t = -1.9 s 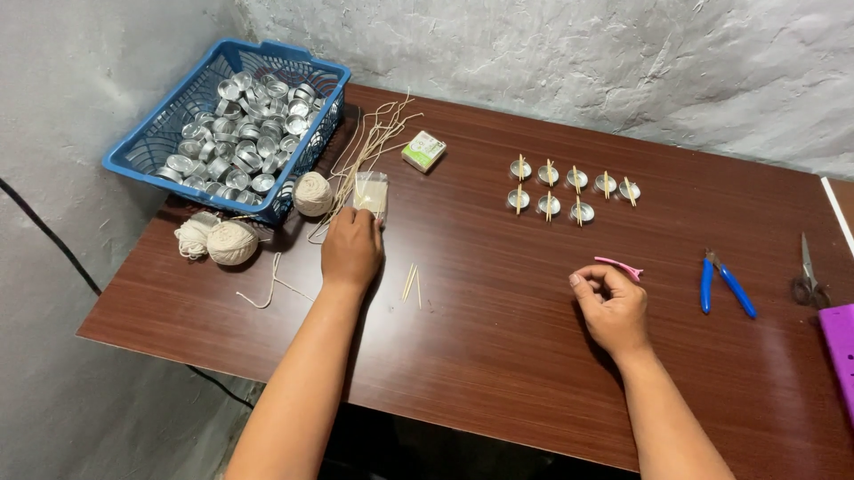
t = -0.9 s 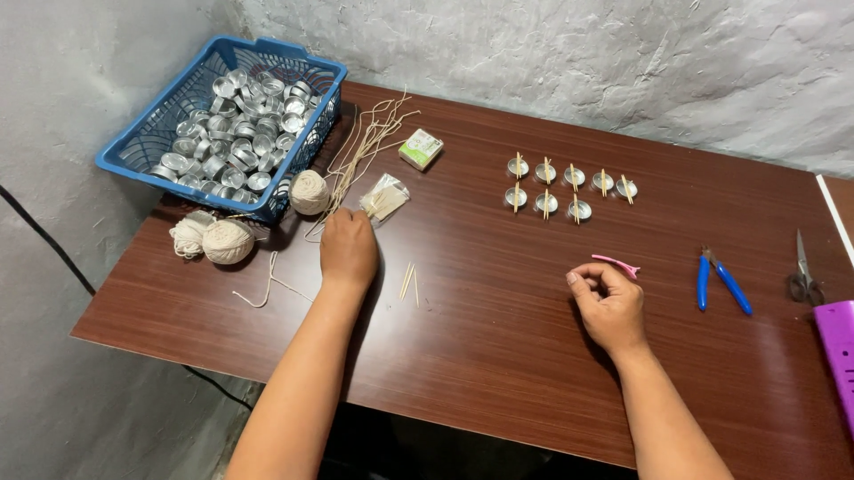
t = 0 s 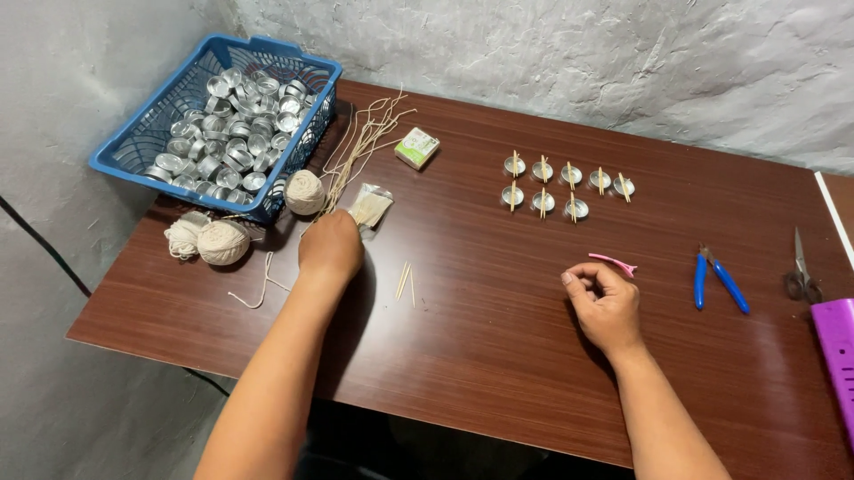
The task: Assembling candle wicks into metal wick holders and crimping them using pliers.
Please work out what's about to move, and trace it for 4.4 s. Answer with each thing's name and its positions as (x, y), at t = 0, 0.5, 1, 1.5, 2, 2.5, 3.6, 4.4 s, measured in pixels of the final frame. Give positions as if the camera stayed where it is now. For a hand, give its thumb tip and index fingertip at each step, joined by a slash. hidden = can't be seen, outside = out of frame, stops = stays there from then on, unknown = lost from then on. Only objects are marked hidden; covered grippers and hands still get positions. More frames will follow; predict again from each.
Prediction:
small bunch of toothpicks: hidden hidden hidden hidden (329, 244) (411, 278) hidden (405, 285)
pink holder wound with thin wire: (614, 261) (614, 261) (614, 261) (614, 261) (614, 261) (614, 261) (614, 261) (564, 272)
left hand: (348, 235)/(342, 236) (359, 234)/(349, 244) (358, 227)/(348, 241) (352, 232)/(346, 237) (299, 257)/(299, 276) (401, 294)/(389, 292) (440, 282)/(432, 274) (566, 280)/(573, 267)
right hand: (569, 278)/(569, 276) (571, 277)/(571, 276) (571, 279)/(571, 276) (571, 279)/(571, 277) (567, 281)/(568, 283) (572, 279)/(573, 277) (636, 279)/(647, 254) (563, 278)/(562, 271)

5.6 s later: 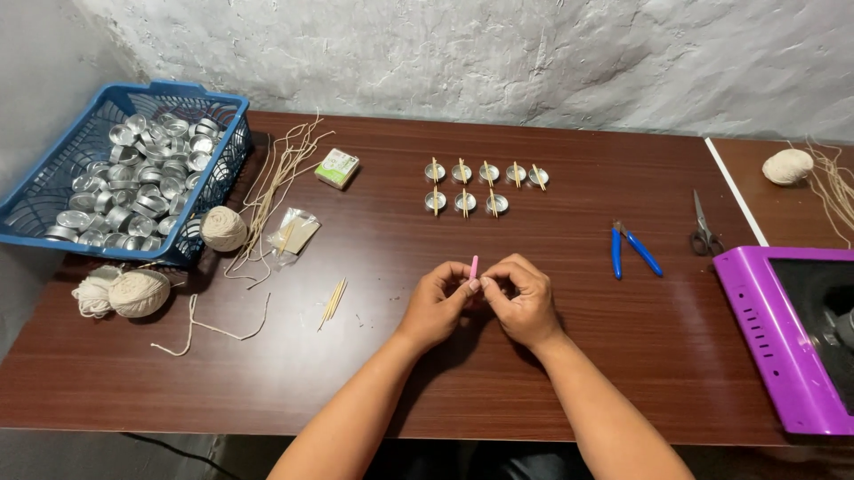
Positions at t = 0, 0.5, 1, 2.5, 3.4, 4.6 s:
pink holder wound with thin wire: (474, 273) (470, 276) (465, 278) (459, 275) (450, 281) (450, 276)
left hand: (480, 283)/(480, 275) (482, 289)/(483, 275) (477, 283)/(472, 273) (470, 273)/(458, 273) (460, 270)/(451, 268) (471, 284)/(459, 265)
right hand: (483, 277)/(483, 279) (482, 281)/(483, 284) (486, 280)/(486, 285) (497, 274)/(497, 277) (501, 272)/(502, 275) (510, 267)/(510, 268)

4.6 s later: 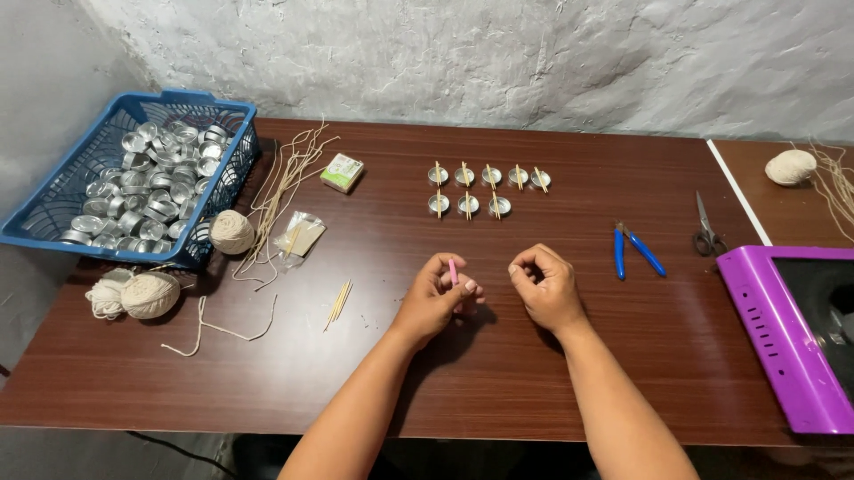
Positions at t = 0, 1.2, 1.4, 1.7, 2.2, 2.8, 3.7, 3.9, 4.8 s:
pink holder wound with thin wire: (454, 277) (457, 270) (452, 266) (445, 265) (442, 269) (428, 267) stops
blue-handled pliers: (632, 248) (632, 248) (632, 248) (632, 248) (632, 248) (604, 250) (493, 291) stops
left hand: (474, 285)/(463, 267) (459, 271)/(461, 256) (460, 271)/(454, 261) (455, 270)/(453, 257) (452, 268)/(448, 259) (444, 270)/(442, 263) (450, 261)/(448, 259) (449, 260)/(447, 258) (456, 263)/(454, 259)
right hand: (513, 268)/(513, 269) (524, 261)/(523, 262) (528, 259)/(526, 261) (523, 260)/(523, 262) (570, 243)/(576, 233) (592, 260)/(629, 240) (493, 315)/(470, 281) (492, 320)/(469, 283) (485, 311)/(473, 288)

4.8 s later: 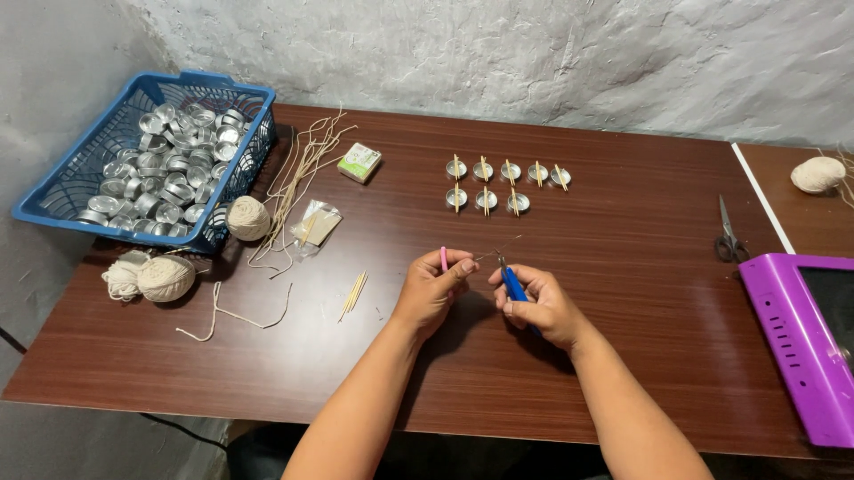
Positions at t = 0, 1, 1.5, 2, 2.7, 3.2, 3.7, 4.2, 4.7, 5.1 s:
pink holder wound with thin wire: (444, 264) (457, 272) (441, 262) (442, 261) (451, 264) (462, 271) (463, 263) (471, 267) stops
blue-handled pliers: (512, 284) (512, 292) (534, 291) (534, 290) (535, 282) (535, 277) (542, 277) (515, 301) (511, 299) (510, 295)
left hand: (475, 259)/(472, 255) (471, 278)/(471, 272) (463, 261)/(462, 253) (465, 257)/(463, 252) (470, 266)/(473, 262) (482, 276)/(484, 270) (473, 262)/(472, 251) (478, 265)/(482, 258) (483, 268)/(487, 262) (487, 270)/(490, 263)
right hand: (503, 309)/(491, 285) (508, 314)/(499, 306) (526, 295)/(506, 290) (536, 295)/(506, 289) (518, 283)/(515, 262) (511, 272)/(520, 261) (524, 265)/(526, 248) (492, 302)/(486, 287) (489, 307)/(487, 290) (486, 300)/(488, 295)

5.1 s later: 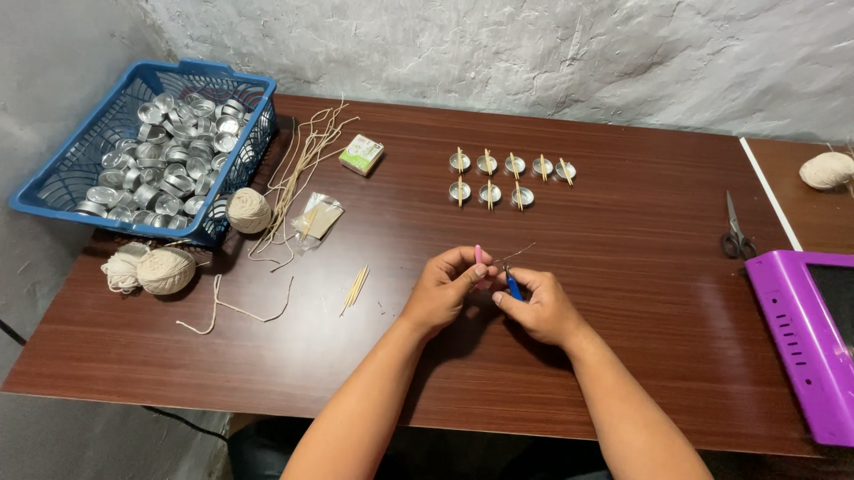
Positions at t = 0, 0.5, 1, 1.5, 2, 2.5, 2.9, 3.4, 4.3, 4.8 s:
pink holder wound with thin wire: (480, 265) (479, 264) (477, 259) (460, 251) (464, 273) (475, 284) (467, 278) (476, 286) (463, 260) (487, 277)
blue-handled pliers: (515, 291) (516, 289) (521, 288) (532, 289) (520, 300) (529, 313) (537, 279) (528, 283) (549, 271) (534, 278)
left hand: (491, 265)/(494, 258) (487, 262)/(490, 256) (483, 263)/(487, 256) (467, 258)/(471, 249) (486, 294)/(493, 264) (504, 289)/(511, 284) (494, 281)/(498, 277) (495, 291)/(501, 285) (469, 264)/(481, 256) (501, 285)/(505, 279)
right hand: (490, 295)/(492, 290) (496, 295)/(496, 292) (503, 289)/(507, 294) (516, 301)/(526, 311) (504, 314)/(510, 324) (512, 316)/(502, 321) (512, 275)/(518, 259) (499, 282)/(506, 276) (525, 266)/(527, 254) (505, 275)/(510, 261)

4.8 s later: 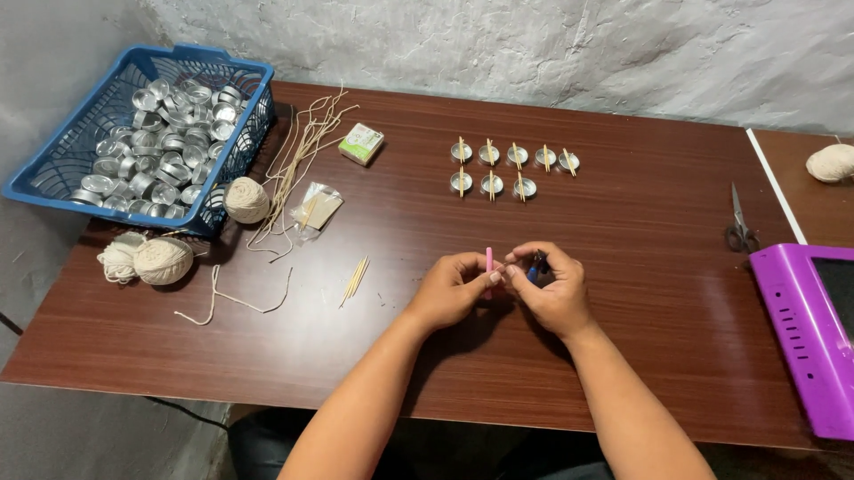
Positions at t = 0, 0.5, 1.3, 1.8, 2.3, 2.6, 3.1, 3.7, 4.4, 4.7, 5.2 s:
pink holder wound with thin wire: (488, 269) (486, 272) (489, 267) (487, 266) (479, 258) (474, 254) (466, 249) (480, 260) stops
blue-handled pliers: (536, 271) (541, 269) (551, 265) (554, 263) (550, 272) (526, 294) (543, 266) (518, 284) stops
left hand: (503, 278)/(507, 272) (501, 276)/(493, 264) (505, 276)/(498, 261) (500, 280)/(493, 259) (494, 260)/(492, 260) (491, 254)/(489, 253) (481, 245)/(481, 245) (494, 260)/(491, 257) stops
right hand: (507, 267)/(512, 254) (515, 264)/(521, 257) (526, 258)/(536, 253) (530, 255)/(540, 252) (528, 258)/(530, 238) (508, 293)/(494, 273) (534, 268)/(519, 247) (503, 299)/(491, 288) (499, 300)/(506, 310) (499, 299)/(503, 304) (501, 297)/(503, 303)

